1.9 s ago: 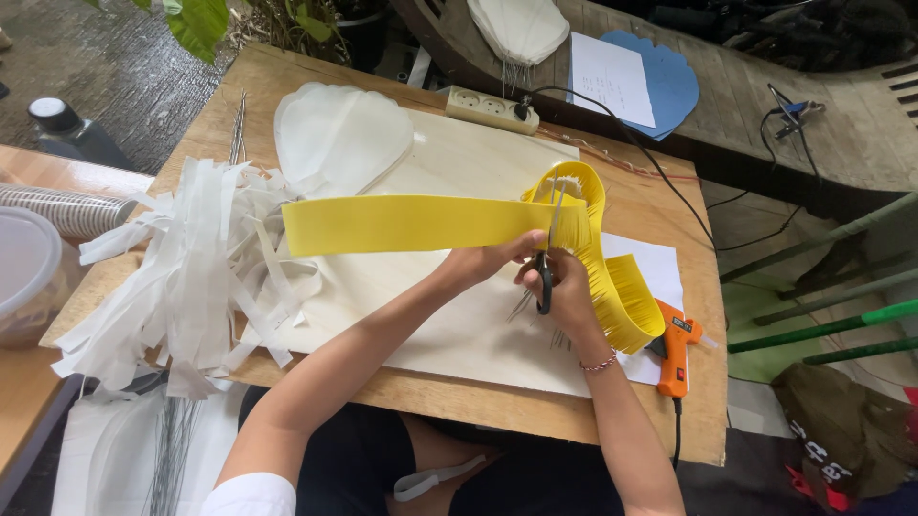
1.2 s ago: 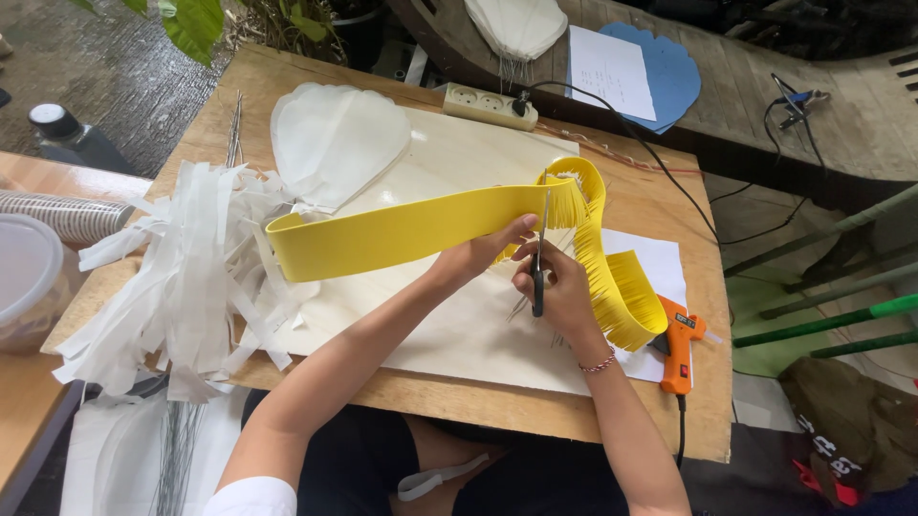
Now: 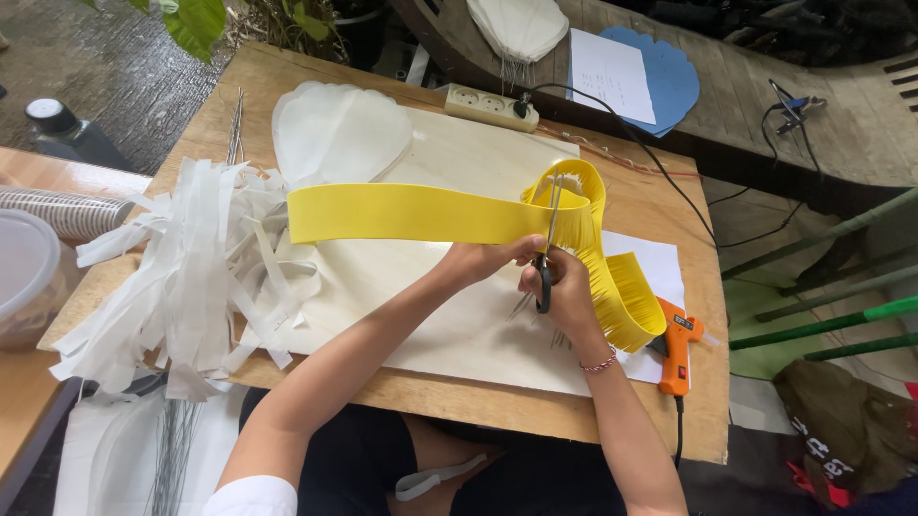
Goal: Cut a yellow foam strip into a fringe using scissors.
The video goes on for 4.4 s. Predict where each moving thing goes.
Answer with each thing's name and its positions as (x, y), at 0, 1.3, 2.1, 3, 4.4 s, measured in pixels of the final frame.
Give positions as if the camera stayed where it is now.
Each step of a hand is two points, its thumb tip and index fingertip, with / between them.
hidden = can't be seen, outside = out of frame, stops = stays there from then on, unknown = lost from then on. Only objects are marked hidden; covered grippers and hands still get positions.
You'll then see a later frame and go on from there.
left hand: (548, 240)/(536, 238) (542, 221)/(531, 216) (551, 239)/(541, 234) (541, 218)/(532, 212) (536, 220)/(526, 209)

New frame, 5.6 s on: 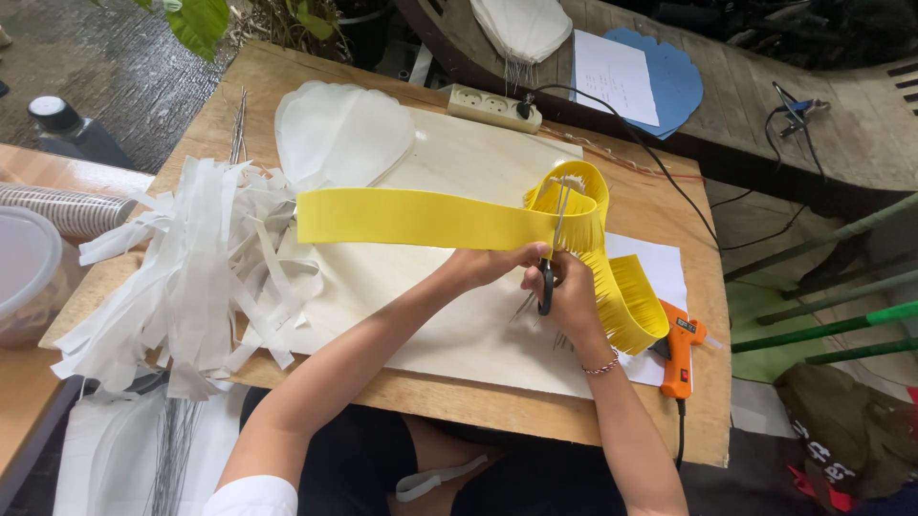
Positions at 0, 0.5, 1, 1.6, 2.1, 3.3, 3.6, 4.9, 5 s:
yellow foam strip: (511, 228) (504, 201) (507, 210) (508, 215) (509, 217) (513, 220) (512, 223) (508, 214) (507, 213)
left hand: (551, 243)/(541, 243) (536, 219)/(529, 213) (543, 225)/(537, 214) (539, 230)/(529, 210) (550, 228)/(544, 229) (549, 231)/(541, 225) (545, 228)/(533, 218) (541, 225)/(528, 211) (542, 223)/(528, 209)
right hand: (520, 265)/(532, 268) (507, 282)/(520, 259) (508, 279)/(526, 259) (509, 278)/(528, 258) (508, 275)/(526, 266) (529, 270)/(529, 265) (535, 273)/(526, 267) (529, 287)/(522, 255) (525, 280)/(523, 262)

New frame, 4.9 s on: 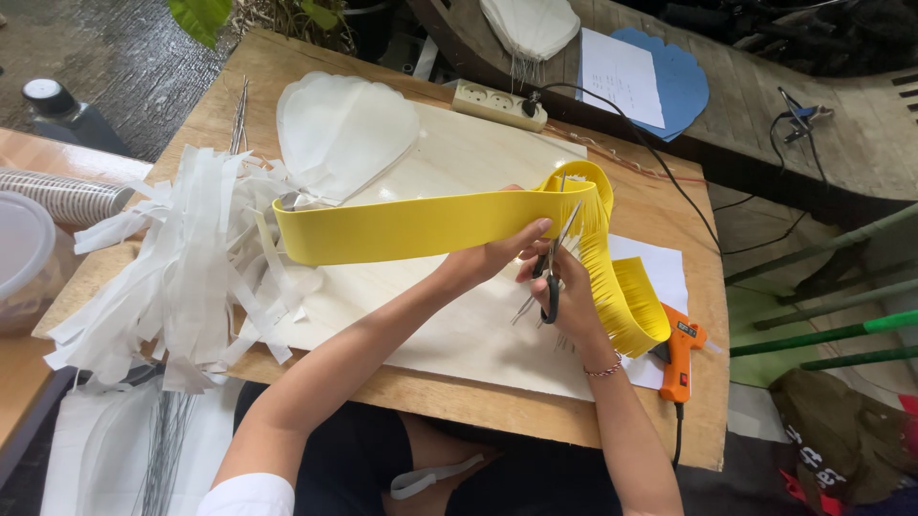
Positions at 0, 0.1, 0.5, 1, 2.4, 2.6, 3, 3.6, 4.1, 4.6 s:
left hand: (546, 224)/(532, 210) (546, 222)/(533, 208) (547, 221)/(529, 208) (555, 231)/(538, 214) (544, 221)/(530, 209) (545, 224)/(531, 210) (547, 224)/(534, 217) (550, 223)/(543, 240) stops
right hand: (532, 287)/(525, 254) (527, 280)/(525, 262) (522, 279)/(524, 268) (527, 272)/(525, 266) (514, 284)/(526, 262) (511, 281)/(526, 261) (518, 281)/(526, 267) (545, 280)/(523, 267) stops

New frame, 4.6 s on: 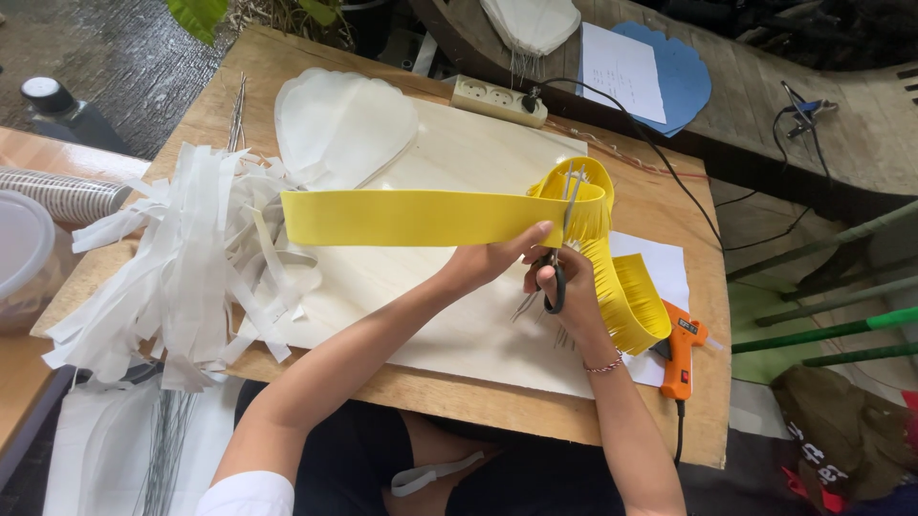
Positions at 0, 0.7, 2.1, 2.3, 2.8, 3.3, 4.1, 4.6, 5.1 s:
yellow foam strip: (514, 218) (516, 195) (528, 199) (527, 201) (525, 203) (525, 204) (529, 213) (530, 220) (522, 193)
black-handled scissors: (556, 257) (546, 263) (544, 262) (541, 262) (541, 262) (543, 260) (547, 258) (549, 259) (538, 264)
left hand: (556, 223)/(545, 234) (543, 206)/(538, 209) (551, 212)/(541, 205) (549, 216)/(536, 207) (546, 218)/(535, 206) (543, 223)/(537, 211) (545, 236)/(546, 243) (546, 241)/(545, 248) (539, 210)/(532, 202)
right hand: (544, 273)/(530, 259) (526, 281)/(513, 252) (513, 275)/(516, 252) (510, 274)/(518, 251) (509, 277)/(517, 257) (510, 273)/(518, 268) (514, 270)/(524, 261) (519, 264)/(531, 268) (510, 285)/(511, 264)

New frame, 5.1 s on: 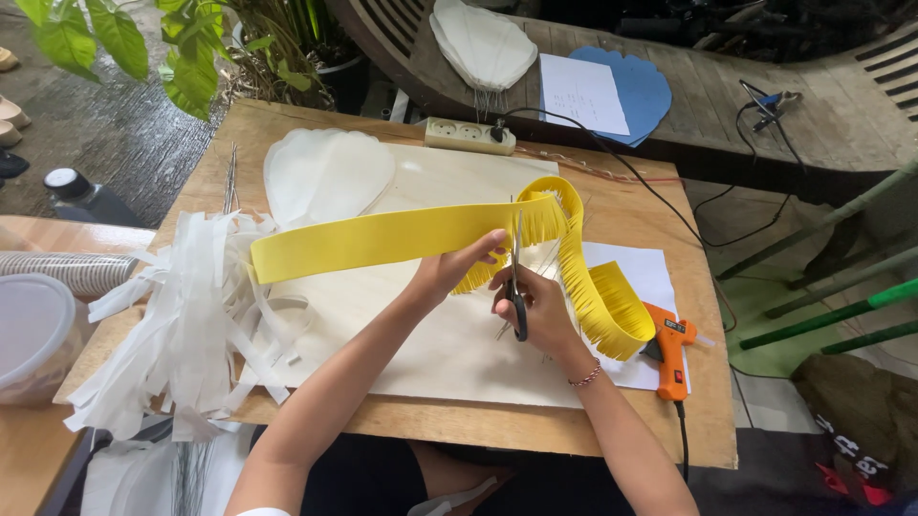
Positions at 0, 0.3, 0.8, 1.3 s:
left hand: (506, 233)/(503, 226) (514, 234)/(509, 228) (511, 241)/(506, 234) (516, 244)/(500, 275)

